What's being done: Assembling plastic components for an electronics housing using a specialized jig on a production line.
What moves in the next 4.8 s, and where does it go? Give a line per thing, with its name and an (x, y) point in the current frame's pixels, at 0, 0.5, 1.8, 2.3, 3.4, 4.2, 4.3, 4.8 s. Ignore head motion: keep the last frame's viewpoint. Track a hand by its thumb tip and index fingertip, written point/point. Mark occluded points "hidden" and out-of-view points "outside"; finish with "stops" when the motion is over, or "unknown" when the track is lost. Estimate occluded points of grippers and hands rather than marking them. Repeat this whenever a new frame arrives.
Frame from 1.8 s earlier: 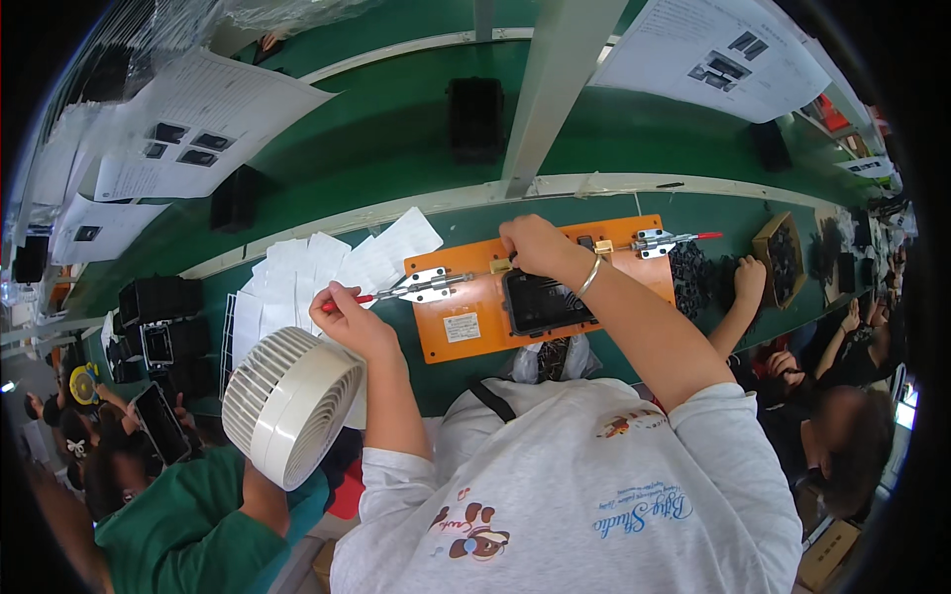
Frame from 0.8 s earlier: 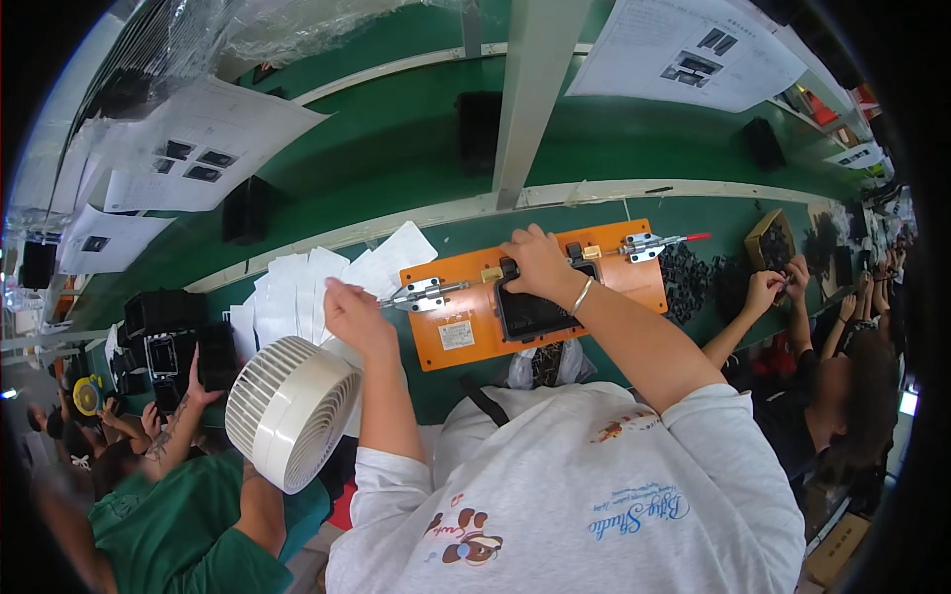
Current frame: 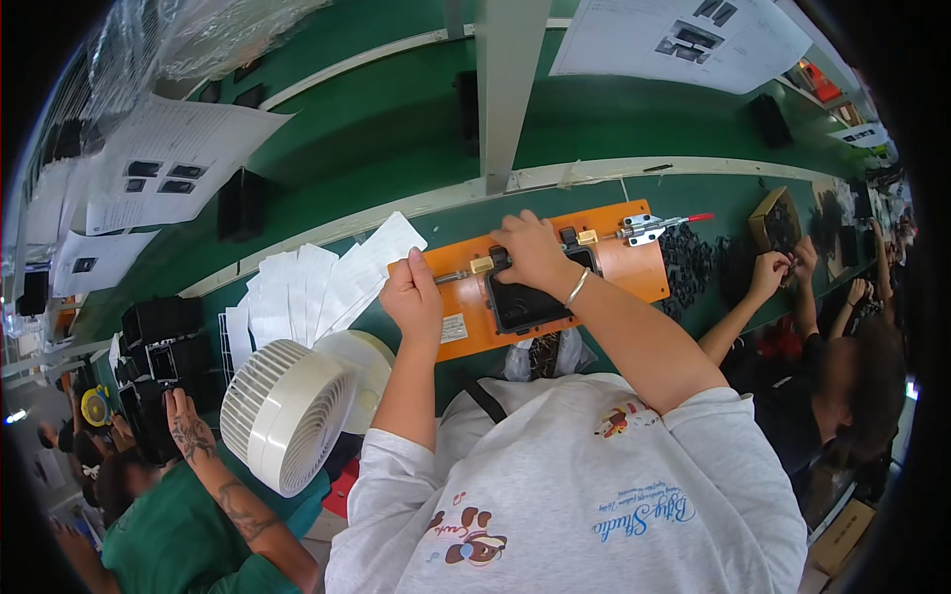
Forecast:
black plastic housing: (532, 298) (530, 300) (531, 294) (553, 280) (587, 305) (554, 291) (550, 288) (546, 288)
red-handled toggle clamp lever: (410, 285) (417, 285) (337, 312) stops
left hand: (416, 251)/(425, 275) (428, 250)/(433, 274) (362, 297)/(356, 311) (510, 304)/(491, 314) (514, 342)/(488, 370) (507, 315)/(491, 329) (502, 312)/(487, 327) (502, 309)/(488, 321)
right hand: (506, 277)/(496, 239) (506, 277)/(495, 239) (520, 258)/(532, 217) (600, 266)/(619, 259) (645, 283)/(675, 283) (601, 279)/(595, 245) (597, 275)/(590, 240) (593, 272)/(584, 225)

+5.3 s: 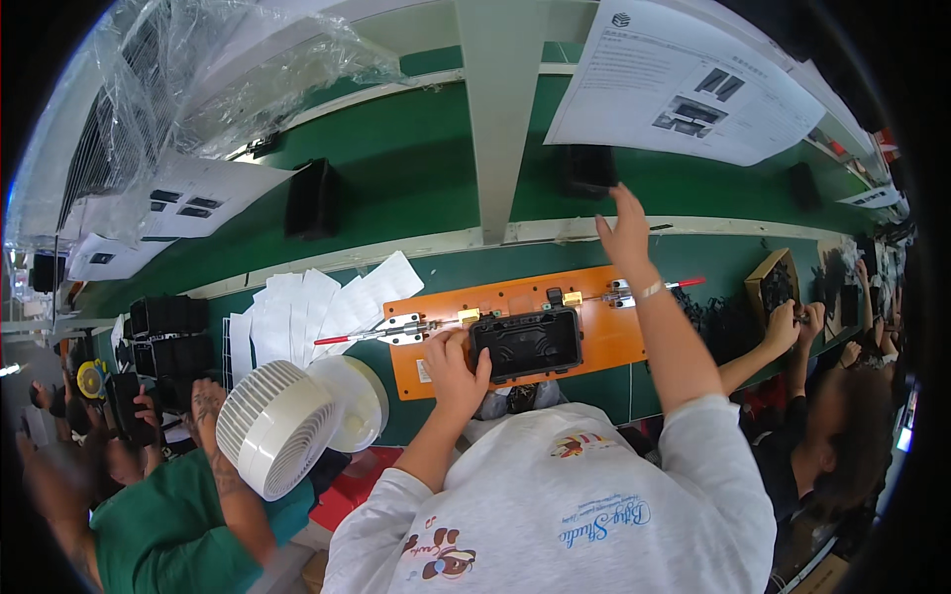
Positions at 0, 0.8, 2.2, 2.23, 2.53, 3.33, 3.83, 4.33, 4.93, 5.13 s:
black plastic housing: (526, 343) (507, 347) stops
red-handled toggle clamp lever: (333, 340) (334, 341) (332, 341) (332, 341) (332, 341) (332, 341) (336, 341) (367, 331) (402, 321) (406, 320)
left hand: (483, 353)/(462, 333) (362, 341)/(336, 347) (479, 318)/(486, 305) (480, 318)/(486, 306) (479, 319)/(486, 307) (466, 326)/(464, 318) (323, 333)/(311, 345) (344, 307)/(369, 330) (412, 293)/(414, 320) (414, 294)/(415, 318)
right hand: (597, 219)/(610, 192) (497, 314)/(499, 291) (497, 321)/(496, 315) (497, 321)/(496, 314) (493, 314)/(496, 310) (494, 307)/(502, 290) (491, 332)/(484, 296) stops

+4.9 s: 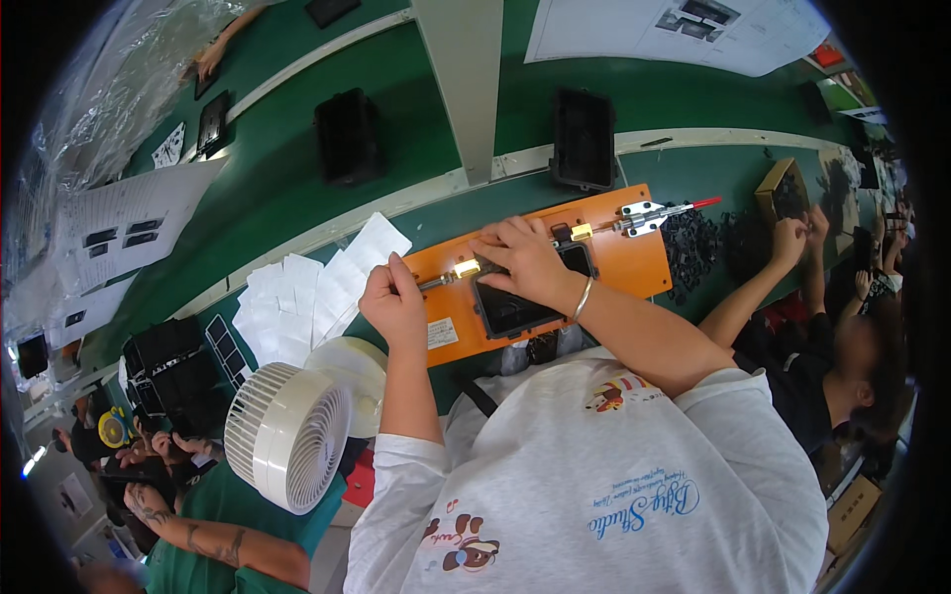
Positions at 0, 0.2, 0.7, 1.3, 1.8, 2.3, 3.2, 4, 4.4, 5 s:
black plastic housing: (523, 300) (522, 300) (529, 298) (536, 285) (546, 279) (596, 257) (633, 60) stops
black plastic housing: (348, 137) (348, 137) (348, 137) (348, 137) (348, 137) (348, 137) (388, 165) (543, 290) (543, 289) (531, 287)
red-handled toggle clamp lever: (391, 290) (396, 288) (333, 320) (322, 323) stops
left hand: (396, 256)/(405, 285) (399, 256)/(406, 282) (303, 310)/(335, 309) (496, 303)/(473, 295) (505, 311)/(487, 319) (561, 318)/(537, 336) (420, 205)/(404, 206) (522, 340)/(504, 334) (512, 340)/(497, 334) (502, 337)/(486, 333)
right hand: (491, 280)/(475, 245) (490, 280)/(475, 245) (490, 278)/(477, 242) (585, 263)/(602, 253) (598, 250)/(604, 251) (660, 226)/(675, 217) (657, 151)/(655, 141) (591, 261)/(593, 235) (594, 269)/(600, 240) (574, 284)/(583, 244)

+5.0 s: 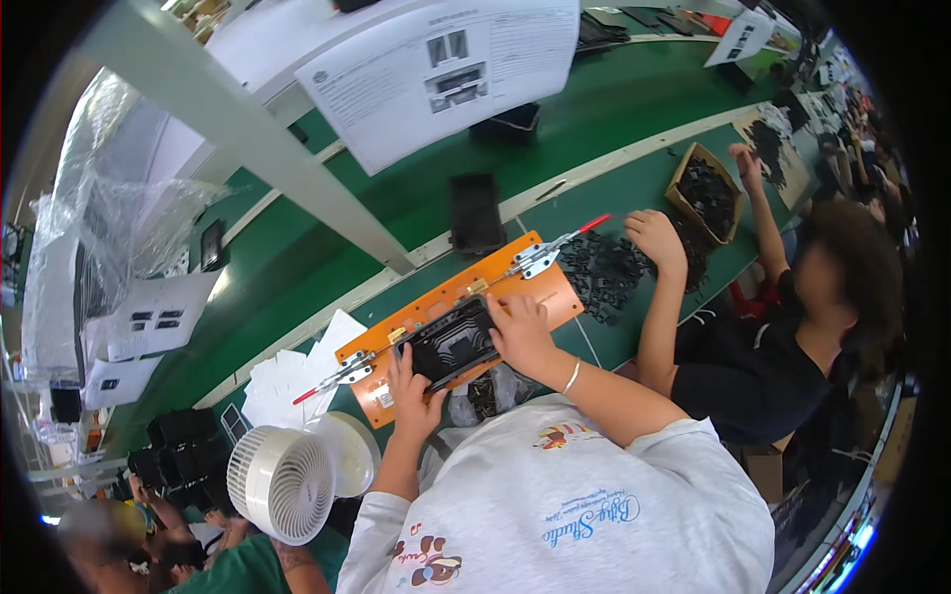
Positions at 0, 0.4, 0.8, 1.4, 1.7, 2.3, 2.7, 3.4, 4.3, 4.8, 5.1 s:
small black plastic latch: hidden hidden hidden (485, 348) (484, 354) (479, 356) (496, 286) (472, 289) stops
small black plastic latch: hidden hidden hidden (475, 350) (449, 369) (420, 374) (400, 378) (390, 354) (407, 332) (416, 326) (417, 324)
left hand: (446, 390)/(429, 388) (439, 393)/(408, 372) (438, 391)/(408, 370) (487, 357)/(496, 346) (459, 370)/(463, 349) (435, 376)/(429, 359) (405, 376)/(402, 366) (400, 357)/(392, 347) (408, 328)/(404, 325) (421, 323)/(417, 323) (419, 321)/(414, 320)
right hand: (495, 333)/(490, 298) (595, 285)/(609, 259) (597, 276)/(599, 267) (507, 353)/(496, 342) (493, 366)/(476, 335) (488, 364)/(477, 352) (499, 294)/(491, 281) (476, 287)/(476, 283) stops

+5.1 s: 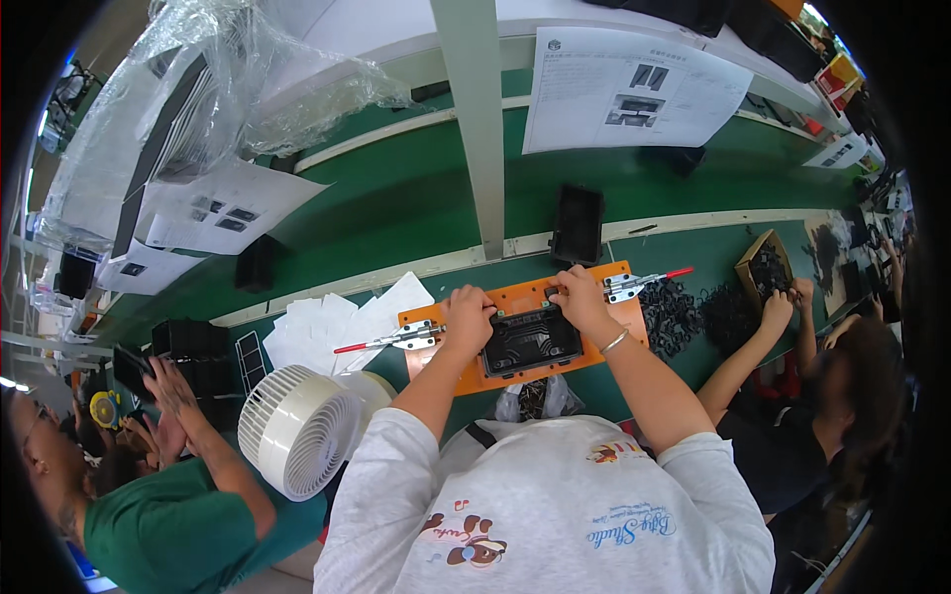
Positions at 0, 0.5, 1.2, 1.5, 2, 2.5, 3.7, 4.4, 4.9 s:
red-handled toggle clamp lever: (679, 272) (679, 272) (679, 272) (679, 272) (679, 272) (679, 272) (612, 283) (677, 274) (677, 274)
left hand: (489, 309)/(487, 307) (502, 331)/(500, 323) (527, 403)/(523, 401) (478, 361)/(475, 360) (471, 326)/(469, 323) (474, 327)/(468, 317) (556, 312)/(546, 279) (417, 344)/(411, 343) (348, 338)/(339, 355)
right hand: (553, 298)/(554, 286) (544, 351)/(543, 343) (537, 403)/(536, 399) (583, 298)/(586, 295) (577, 313)/(581, 284) (638, 313)/(652, 297) (586, 274)/(593, 280) (521, 305)/(523, 291) (499, 332)/(490, 295)

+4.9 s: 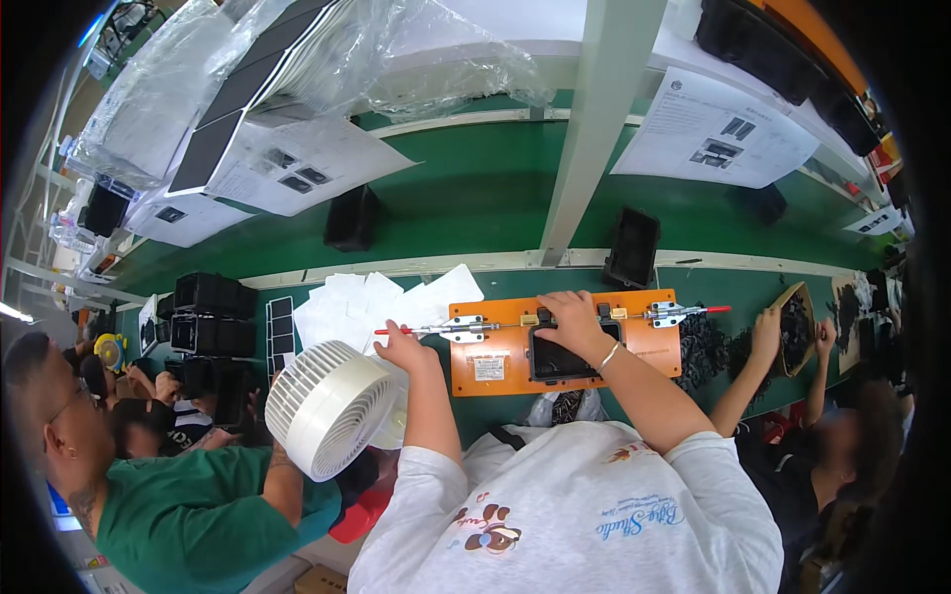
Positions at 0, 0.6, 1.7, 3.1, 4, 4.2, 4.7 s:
black plastic housing: (571, 353) (568, 353) (568, 355) (567, 352) (604, 343) (646, 299) (696, 220)
red-handled toggle clamp lever: (394, 331) (438, 318) (435, 323) (393, 326) stops
left hand: (390, 319)/(375, 335) (424, 300)/(437, 320) (431, 300)/(441, 325) (522, 347)/(498, 348) (594, 383)/(580, 393) (578, 356)/(556, 352) (463, 249)/(435, 236)
right hand: (543, 337)/(541, 299) (540, 334)/(538, 299) (543, 321)/(544, 313) (599, 358)/(623, 344) (631, 340)/(635, 318) (679, 306)/(687, 308) (709, 246)/(710, 249)

